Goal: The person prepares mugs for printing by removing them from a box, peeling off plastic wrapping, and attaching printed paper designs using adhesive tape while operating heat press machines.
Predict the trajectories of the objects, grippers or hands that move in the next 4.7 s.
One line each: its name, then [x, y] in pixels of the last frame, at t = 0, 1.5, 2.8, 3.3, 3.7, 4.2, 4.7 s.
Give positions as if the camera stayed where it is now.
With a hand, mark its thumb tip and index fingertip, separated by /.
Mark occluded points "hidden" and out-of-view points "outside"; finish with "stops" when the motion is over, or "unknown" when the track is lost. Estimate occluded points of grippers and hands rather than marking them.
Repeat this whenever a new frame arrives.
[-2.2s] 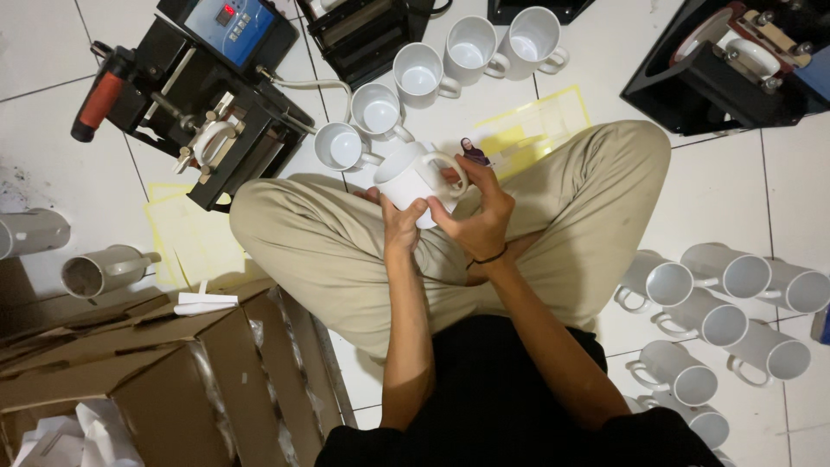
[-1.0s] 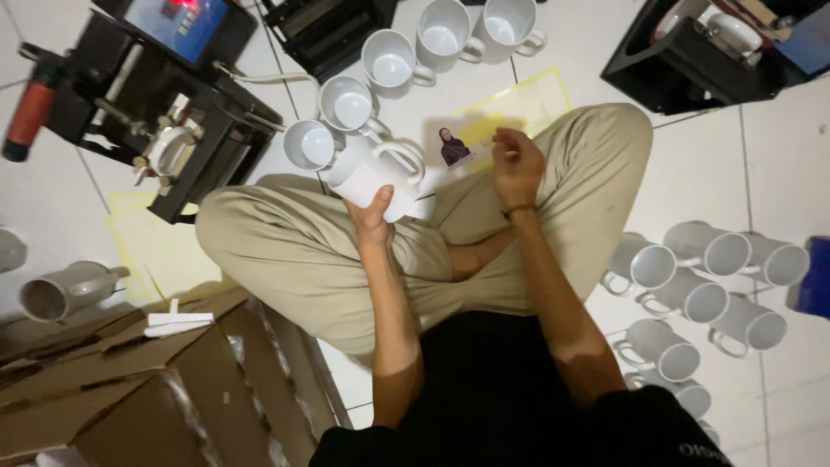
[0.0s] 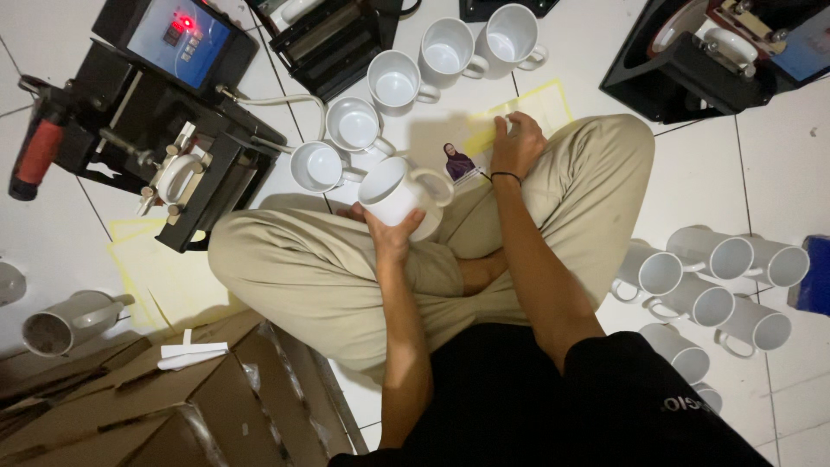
white mug wrapped in transfer paper: [399, 197] hidden outside outside [598, 277] [634, 104] [617, 0]
left hand: [433, 205]/[386, 190] [330, 376]/[369, 319] [371, 432]/[427, 363] [493, 414]/[470, 300] [532, 321]/[516, 235] [567, 204]/[525, 71] [497, 223]/[481, 189]
right hand: [494, 115]/[511, 112] [473, 391]/[472, 389] [463, 428]/[469, 363] [598, 382]/[508, 289] [549, 262]/[571, 286] [609, 135]/[611, 169] [603, 27]/[583, 64]

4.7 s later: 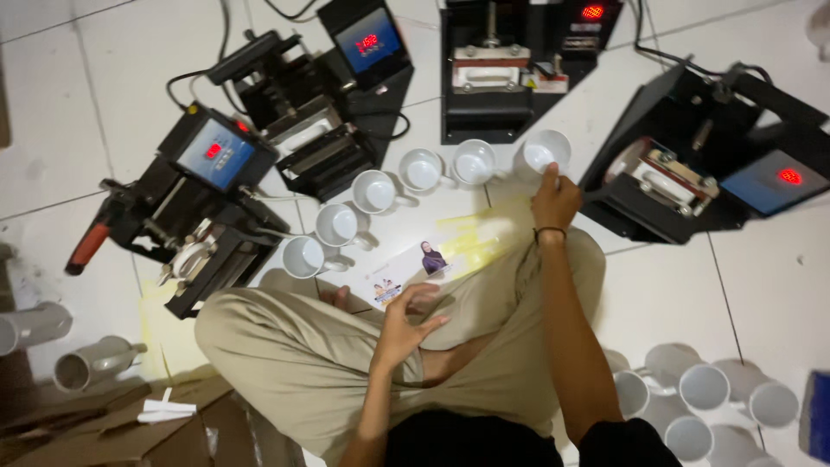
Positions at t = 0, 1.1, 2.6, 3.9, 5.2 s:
white ceramic mug: [192, 257] [192, 257] [192, 257] [231, 244] outside
heat press lever with red grip: [88, 244] [88, 244] [77, 168] [107, 185] [107, 185]
left hand: [450, 325]/[438, 292] [212, 310]/[193, 293] [182, 324]/[172, 304] [245, 295]/[226, 271] outside
right hand: [556, 163]/[544, 189] [352, 263]/[362, 234] [74, 183]/[84, 176] [282, 277]/[289, 288] outside

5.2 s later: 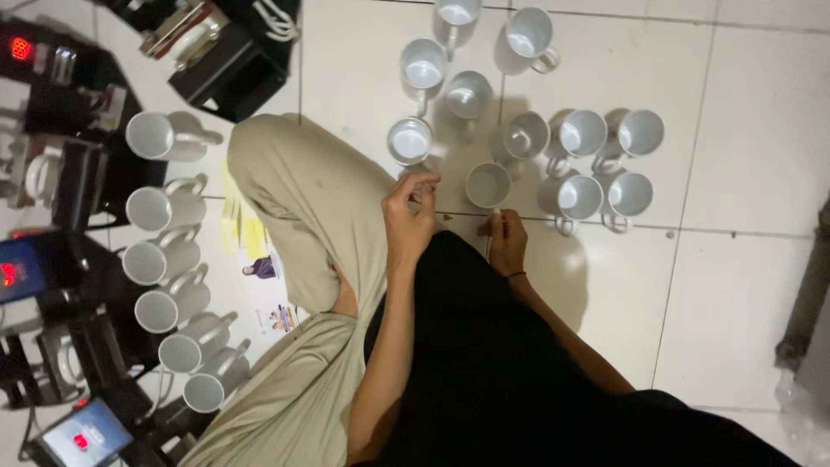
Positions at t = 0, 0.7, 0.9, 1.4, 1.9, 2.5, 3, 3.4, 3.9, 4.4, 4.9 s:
white mug wrapped in transfer paper: [163, 136] [163, 136] [137, 167] [150, 177] [180, 457] outside outside outside outside outside outside
white ceramic mug: [488, 187] [408, 222] hidden hidden hidden hidden hidden hidden hidden hidden hidden
left hand: [424, 192]/[439, 183] [208, 339]/[202, 326] [208, 377]/[200, 365] [204, 380]/[189, 378] outside outside outside outside outside outside outside
right hand: [497, 218]/[489, 228] [263, 215]/[251, 207] [162, 194]/[152, 159] [168, 198]/[174, 195] outside/[144, 451] outside outside outside outside outside outside

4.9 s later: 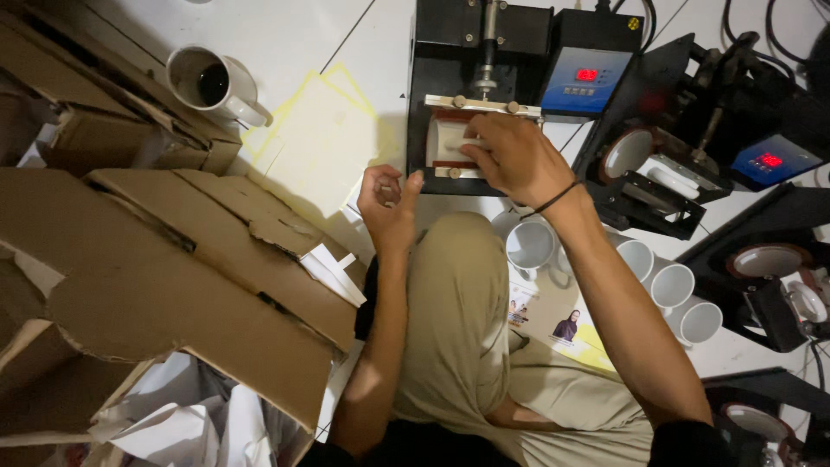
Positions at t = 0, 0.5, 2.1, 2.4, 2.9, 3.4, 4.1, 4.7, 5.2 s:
white mug wrapped in transfer paper: [464, 140] [465, 137] [484, 160] stops
heat press lever with red grip: hidden hidden hidden [523, 54] [528, 100] stops
left hand: [419, 178]/[400, 183] [420, 179]/[399, 180] [421, 174]/[401, 180] [423, 176]/[400, 182] [419, 181]/[397, 180] [412, 186]/[392, 186] [405, 202]/[392, 214] [659, 375]/[659, 372] [631, 421]/[630, 418]

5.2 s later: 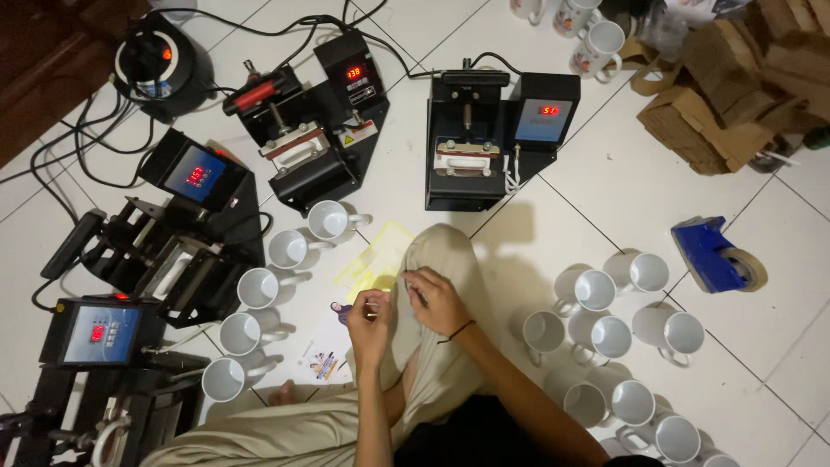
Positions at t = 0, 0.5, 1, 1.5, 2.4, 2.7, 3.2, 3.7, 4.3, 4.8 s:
left hand: [387, 303]/[385, 304] [371, 317]/[370, 316] [287, 419]/[264, 408] outside outside outside outside outside outside outside
right hand: [411, 295]/[402, 283] [412, 300]/[401, 289] [337, 361]/[318, 355] outside outside outside outside outside outside outside

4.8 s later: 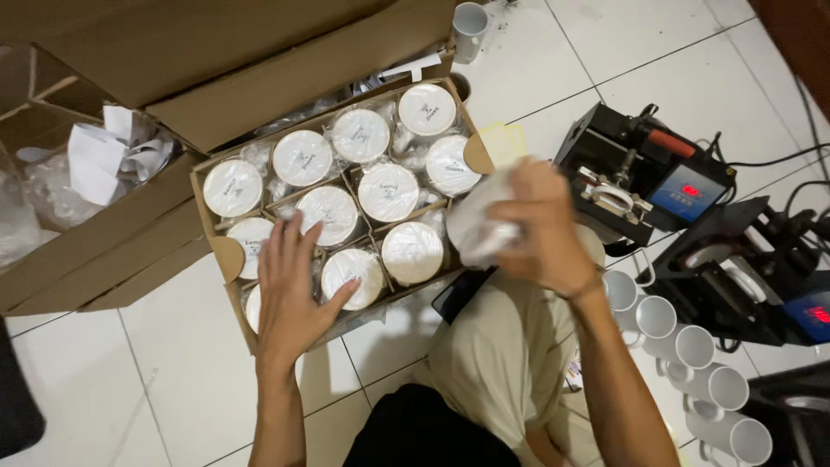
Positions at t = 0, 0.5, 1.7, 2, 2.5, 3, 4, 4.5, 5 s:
white ceramic mug: [490, 221] [549, 359] [677, 401] [696, 419] outside outside outside outside outside
clear plastic mug wrapper: [490, 227] [572, 376] [444, 278] [516, 242] [515, 255] hidden hidden hidden hidden
left hand: [359, 289]/[320, 237] [508, 404]/[509, 381] [382, 278]/[364, 270] [457, 262]/[470, 252] [503, 259]/[505, 231] [534, 281]/[553, 256] [582, 407]/[617, 379] [587, 410]/[624, 387] [596, 395]/[625, 385]
right hand: [483, 260]/[492, 241] [678, 417]/[673, 423] [697, 412]/[718, 436] [701, 463]/outside outside outside outside outside outside

